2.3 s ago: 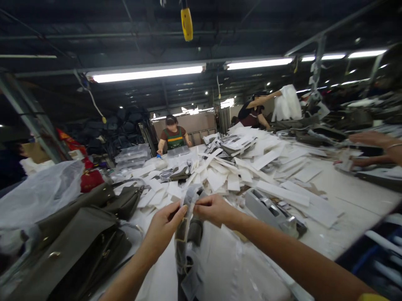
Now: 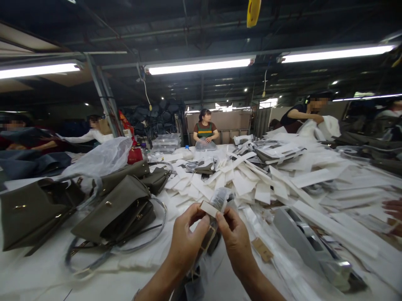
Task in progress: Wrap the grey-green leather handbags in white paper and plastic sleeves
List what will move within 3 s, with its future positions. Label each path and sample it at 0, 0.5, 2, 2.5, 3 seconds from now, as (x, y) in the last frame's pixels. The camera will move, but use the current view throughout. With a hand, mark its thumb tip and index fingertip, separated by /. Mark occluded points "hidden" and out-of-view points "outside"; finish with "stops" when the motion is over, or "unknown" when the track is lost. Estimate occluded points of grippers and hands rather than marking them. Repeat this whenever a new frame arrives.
grey-green handbag with paper wrap and sleeved strap: (206, 253) (209, 246) (217, 237) (218, 238) (219, 240)
short strip of off-white paper tape: (210, 209) (206, 211) (204, 218) (207, 218) (210, 218)
left hand: (210, 215)/(212, 217) (203, 215)/(204, 205) (205, 218)/(198, 208) unknown
right hand: (217, 212)/(216, 218) (211, 215)/(215, 222) (332, 242)/(333, 256) (367, 276)/(356, 279) (333, 274)/(326, 274)

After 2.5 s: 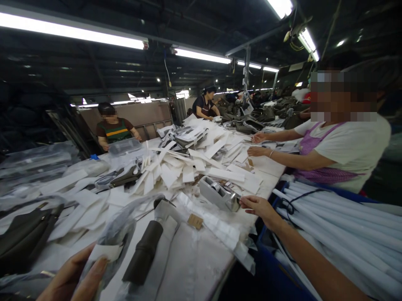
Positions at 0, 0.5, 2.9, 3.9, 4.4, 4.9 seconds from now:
grey-green handbag with paper wrap and sleeved strap: (135, 262) (134, 264) (130, 259) (120, 287) (129, 258) (127, 258)
short strip of off-white paper tape: (112, 250) (116, 247) (124, 261) (114, 267) (123, 255) (92, 266)
right hand: (241, 197)/(239, 201) (225, 213)/(224, 214) (139, 254)/(140, 236) (122, 256)/(139, 220) (161, 226)/(155, 220) (180, 177)/(178, 181)

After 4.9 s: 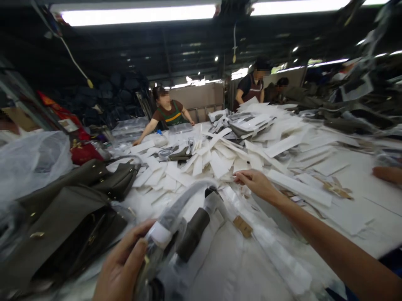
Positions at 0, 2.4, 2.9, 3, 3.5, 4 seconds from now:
grey-green leather handbag with gold clasp: (66, 232) (61, 232) (55, 224) (24, 224) (151, 278) (185, 243)
left hand: (142, 227)/(148, 217) (54, 221)/(38, 218) (37, 206)/(35, 212) outside (80, 268)/(102, 260) (139, 245)/(135, 225)

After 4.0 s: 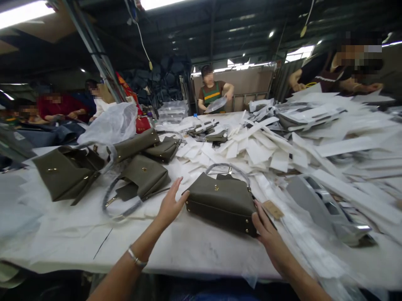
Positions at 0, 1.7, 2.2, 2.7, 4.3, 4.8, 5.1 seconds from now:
grey-green leather handbag with gold clasp: (221, 202) (222, 215) (220, 211) (220, 211) (223, 228) (220, 216) (220, 216)
white wrapping paper sheet: (160, 205) (160, 205) (160, 205) (160, 205) (214, 191) (218, 201) (219, 202)
left hand: (188, 192)/(184, 180) (221, 241)/(223, 220) (220, 239)/(222, 220) (220, 239)/(222, 220) (219, 236)/(219, 221) (219, 238)/(219, 226) (219, 240)/(221, 228)
right hand: (253, 216)/(256, 201) (190, 193)/(188, 190) (173, 205)/(170, 209) (171, 193)/(168, 193) (236, 173)/(234, 170) (240, 203)/(224, 194) (227, 236)/(217, 210)

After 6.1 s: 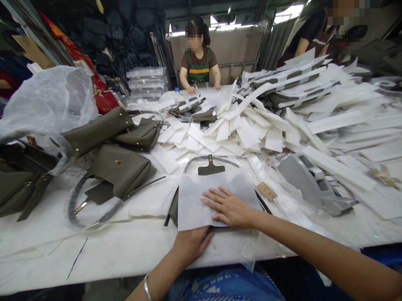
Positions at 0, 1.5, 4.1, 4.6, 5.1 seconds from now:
left hand: (211, 234)/(212, 220) (212, 208)/(214, 195) unknown
right hand: (213, 220)/(202, 201) (223, 205)/(214, 206) unknown

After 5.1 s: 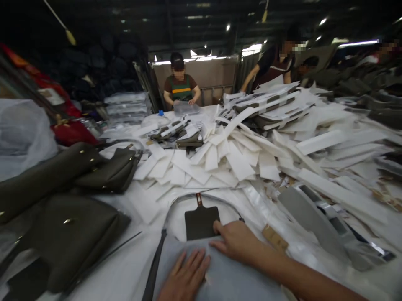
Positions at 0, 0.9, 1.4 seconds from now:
grey-green leather handbag with gold clasp: (210, 263) (208, 285) (209, 293)
left hand: (205, 300)/(209, 263) outside/(209, 275) outside
right hand: (212, 244)/(217, 232) (215, 269)/(200, 271) (217, 280)/(200, 277)

